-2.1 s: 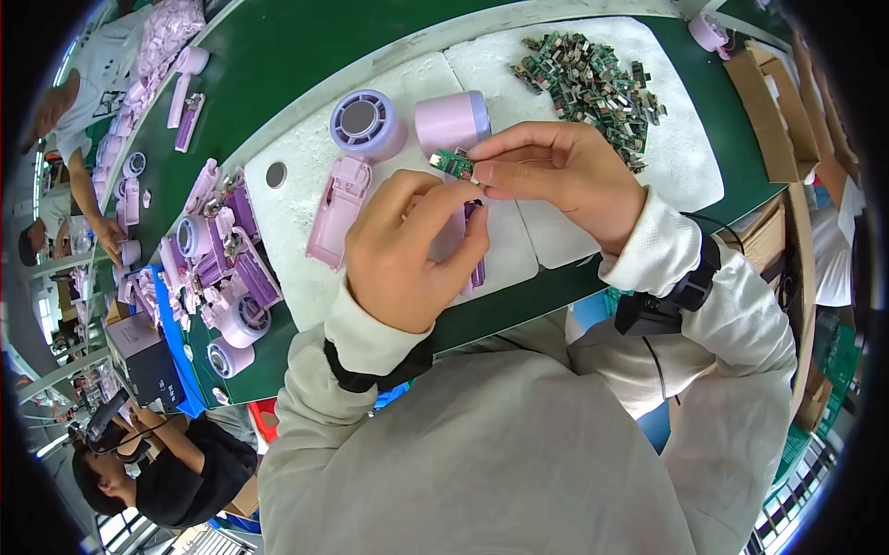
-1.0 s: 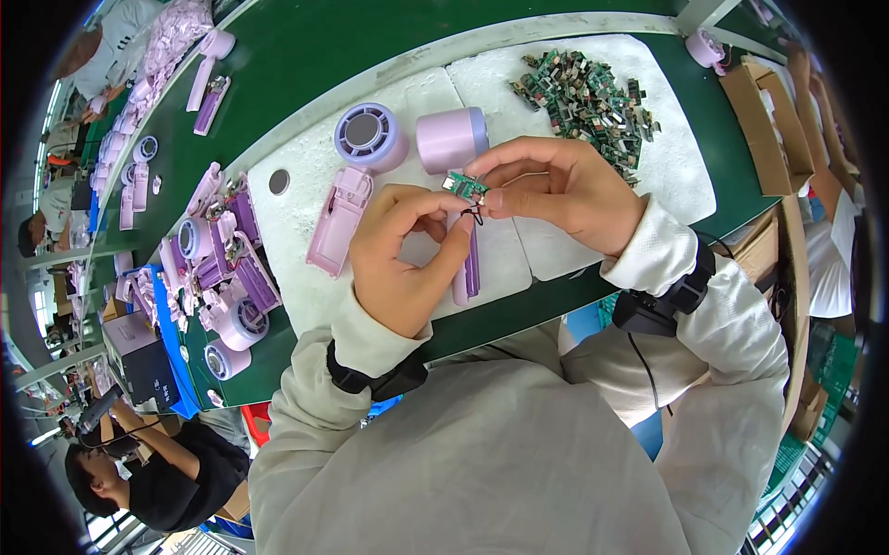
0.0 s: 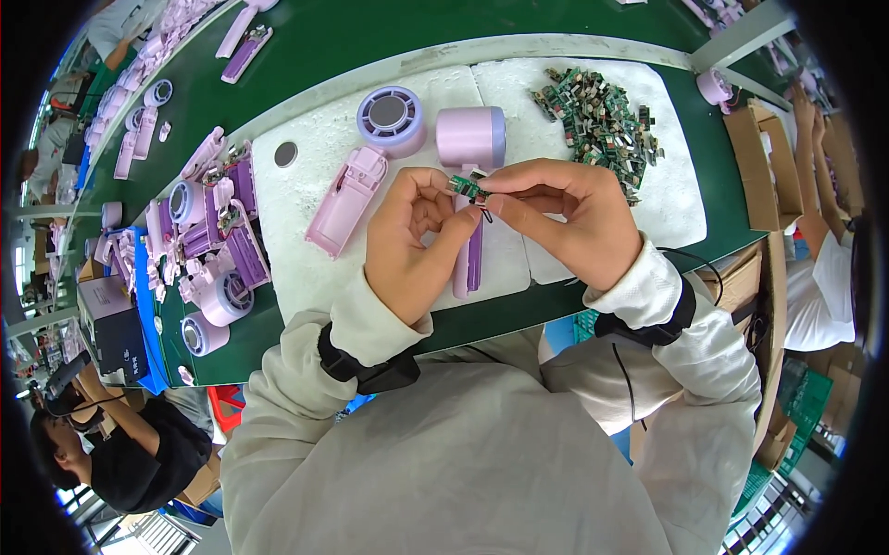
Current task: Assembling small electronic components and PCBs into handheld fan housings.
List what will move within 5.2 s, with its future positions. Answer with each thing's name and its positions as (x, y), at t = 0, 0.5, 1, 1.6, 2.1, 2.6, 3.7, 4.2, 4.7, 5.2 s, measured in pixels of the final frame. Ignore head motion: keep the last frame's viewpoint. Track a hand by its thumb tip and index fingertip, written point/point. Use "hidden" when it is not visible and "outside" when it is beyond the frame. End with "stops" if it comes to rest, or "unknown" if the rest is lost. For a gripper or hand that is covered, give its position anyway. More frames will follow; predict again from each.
small green circuit board: (467, 187) (460, 193) (462, 197) (457, 209) (459, 209) (466, 206) (483, 186) (489, 176) (490, 169) (486, 168)
left hand: (474, 214)/(454, 190) (470, 217)/(450, 193) (471, 222)/(452, 199) (471, 234)/(441, 197) (469, 238)/(447, 195) (478, 239)/(451, 197) (487, 243)/(462, 191) (494, 212)/(475, 178) (490, 203)/(476, 173) (481, 204)/(478, 181)
right hand: (503, 211)/(487, 189) (495, 214)/(482, 193) (498, 221)/(484, 200) (493, 225)/(478, 211) (493, 226)/(479, 212) (495, 223)/(484, 199) (511, 203)/(502, 179) (517, 192)/(497, 162) stops

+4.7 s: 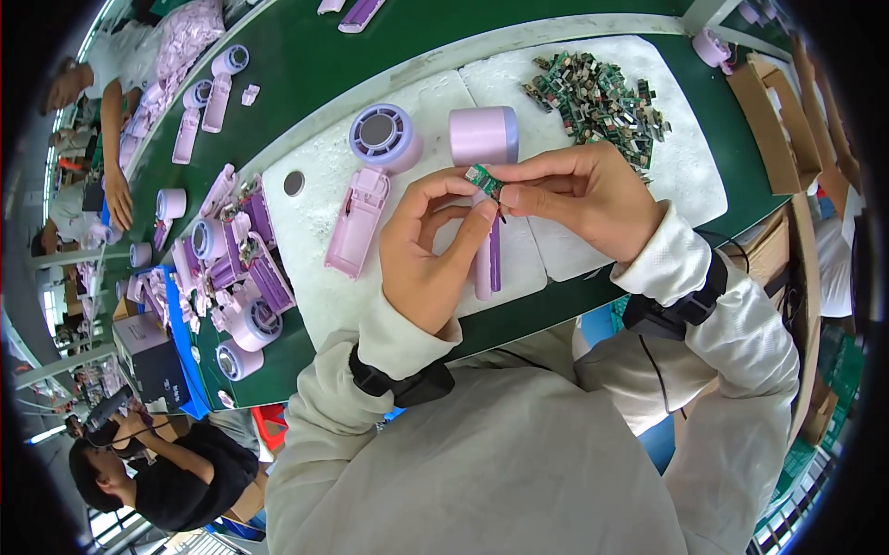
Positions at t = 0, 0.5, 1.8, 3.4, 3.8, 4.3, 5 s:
pink fan housing with batteries: (485, 178) (485, 178) (500, 172) outside stops
pink handle shell with batteries: (361, 14) (361, 14) (361, 14) outside (435, 9) (311, 185) (331, 213)
small pink plastic cover: (250, 94) (250, 94) (250, 94) (250, 94) (250, 94) (250, 94) (376, 16)
left hand: (489, 214)/(471, 186) (480, 217)/(475, 194) (490, 224)/(472, 185) (569, 172)/(553, 132) (563, 166)/(541, 128) (577, 189)/(570, 175) (571, 188)/(566, 172)
right hand: (514, 202)/(489, 175) (511, 201)/(487, 173) (513, 219)/(492, 164) outside (434, 20)/(476, 32) (339, 174)/(322, 154) (388, 27)/(371, 15)

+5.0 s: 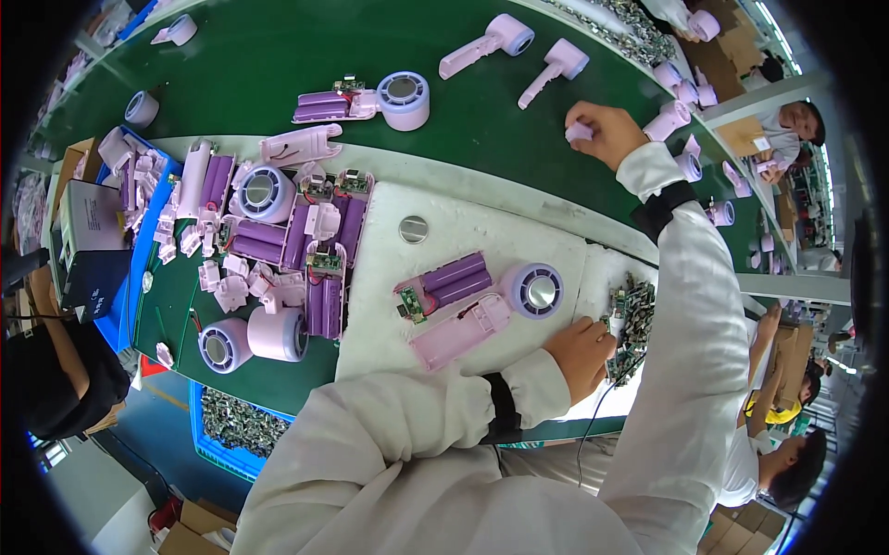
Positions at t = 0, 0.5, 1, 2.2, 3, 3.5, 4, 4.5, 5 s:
small pink plastic cover: (578, 133) (504, 232) (481, 230) (489, 226) stops
pink fan housing with empty handle: (554, 69) (554, 69) (554, 69) (636, 124) (687, 419) (623, 357) (630, 355) (614, 375) (616, 369)
small green circuit board: hidden hidden hidden hidden (574, 350) (559, 327) (545, 333) (557, 361) (562, 362)
right hand: (570, 144)/(567, 118) (509, 249)/(485, 222) (502, 237)/(475, 214) (632, 115)/(628, 131) (645, 370)/(651, 380) (559, 389)/(565, 379) (578, 365)/(576, 350) (560, 379)/(560, 366) (561, 358)/(565, 345)

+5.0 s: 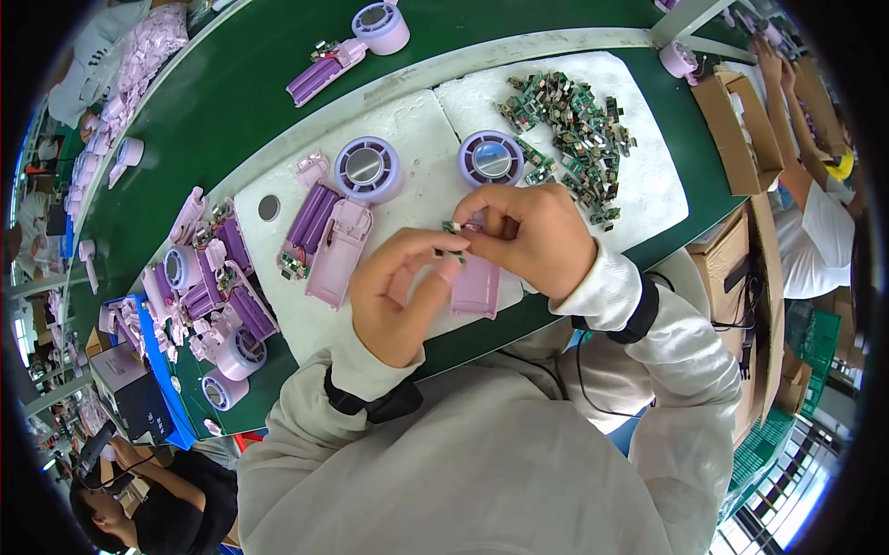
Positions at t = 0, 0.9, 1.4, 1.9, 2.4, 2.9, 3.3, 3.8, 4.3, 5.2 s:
pink fan housing with empty handle: (483, 208) (492, 224) (496, 247) (528, 252) (527, 222) (494, 264) (479, 284) (484, 282) (499, 271) (500, 273)
small green circuit board: (451, 241) (447, 220) (451, 216) (452, 229) (454, 231) (438, 214) (446, 216) (444, 214) (446, 212) (439, 209)
left hand: (454, 267)/(455, 238) (443, 246)/(441, 210) (443, 249)/(443, 214) (447, 247)/(455, 217) (456, 255)/(462, 223) (441, 242)/(439, 210) (443, 244)/(443, 214) (441, 242)/(441, 213) (447, 248)/(449, 216) (439, 237)/(439, 209)
right hand: (470, 235)/(461, 219) (478, 237)/(473, 225) (480, 231)/(475, 219) (490, 227)/(486, 215) (492, 239)/(484, 223) (487, 257)/(465, 251) (475, 239)/(474, 226) (480, 242)/(478, 226) (482, 232)/(480, 217) (483, 224)/(474, 210)

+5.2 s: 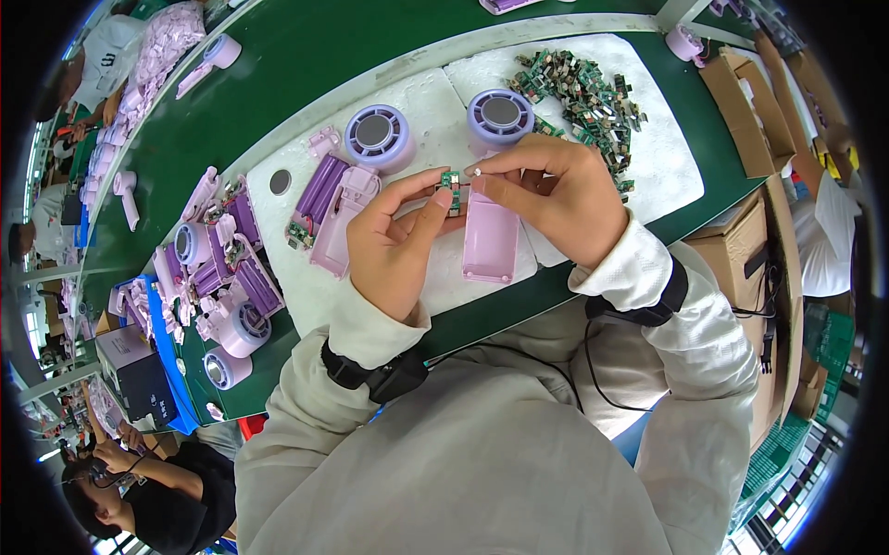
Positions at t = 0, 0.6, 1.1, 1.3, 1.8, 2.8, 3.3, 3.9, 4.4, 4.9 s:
small green circuit board: (450, 187) (457, 190) (464, 192) (462, 194) (460, 175) outside hidden hidden hidden hidden
pink fan housing with batteries: (508, 4) (508, 4) (508, 4) (508, 4) (508, 4) (508, 4) outside (480, 163) (474, 184) (480, 180)
small green circuit board: hidden hidden hidden hidden hidden hidden hidden (467, 194) (466, 208) (511, 172)
right hand: (490, 185)/(481, 171) (487, 208)/(476, 193) (492, 194)/(493, 181) (490, 198)/(492, 185) (476, 196)/(475, 185) outside (588, 0)/(599, 1) (500, 225)/(521, 236) (496, 235)/(504, 206) (528, 191)/(516, 179)

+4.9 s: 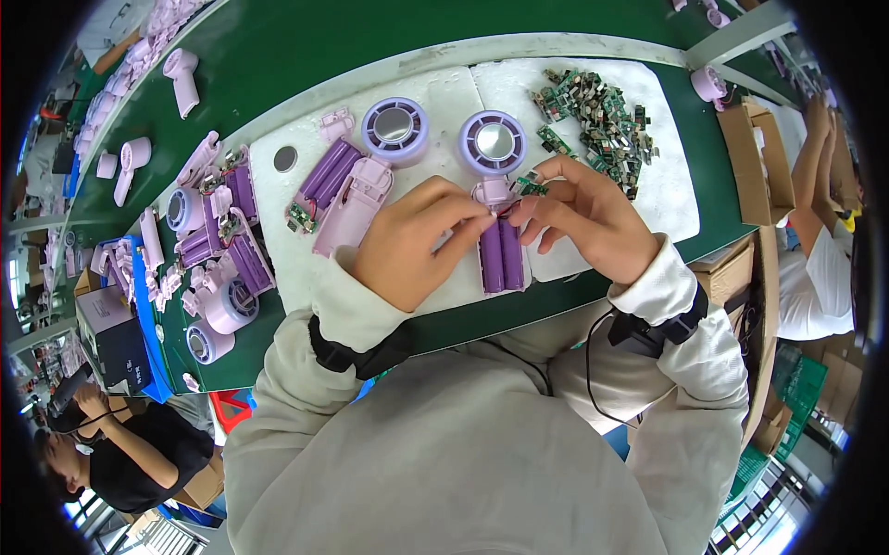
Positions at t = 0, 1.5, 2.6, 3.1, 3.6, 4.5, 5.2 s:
small green circuit board: (528, 187) (531, 168) (496, 179) (491, 186) (492, 188) (491, 187) (483, 191)
left hand: (485, 231)/(485, 211) (471, 200)/(489, 180) (477, 215)/(481, 198) (478, 214)/(480, 199) (479, 213)/(478, 197) (479, 217)/(483, 196) (465, 195)/(465, 164)
right hand: (538, 205)/(528, 191) (538, 181)/(533, 199) (519, 208)/(502, 185) (515, 211)/(498, 172) (518, 214)/(496, 175) (516, 207)/(485, 176) (528, 214)/(507, 183)

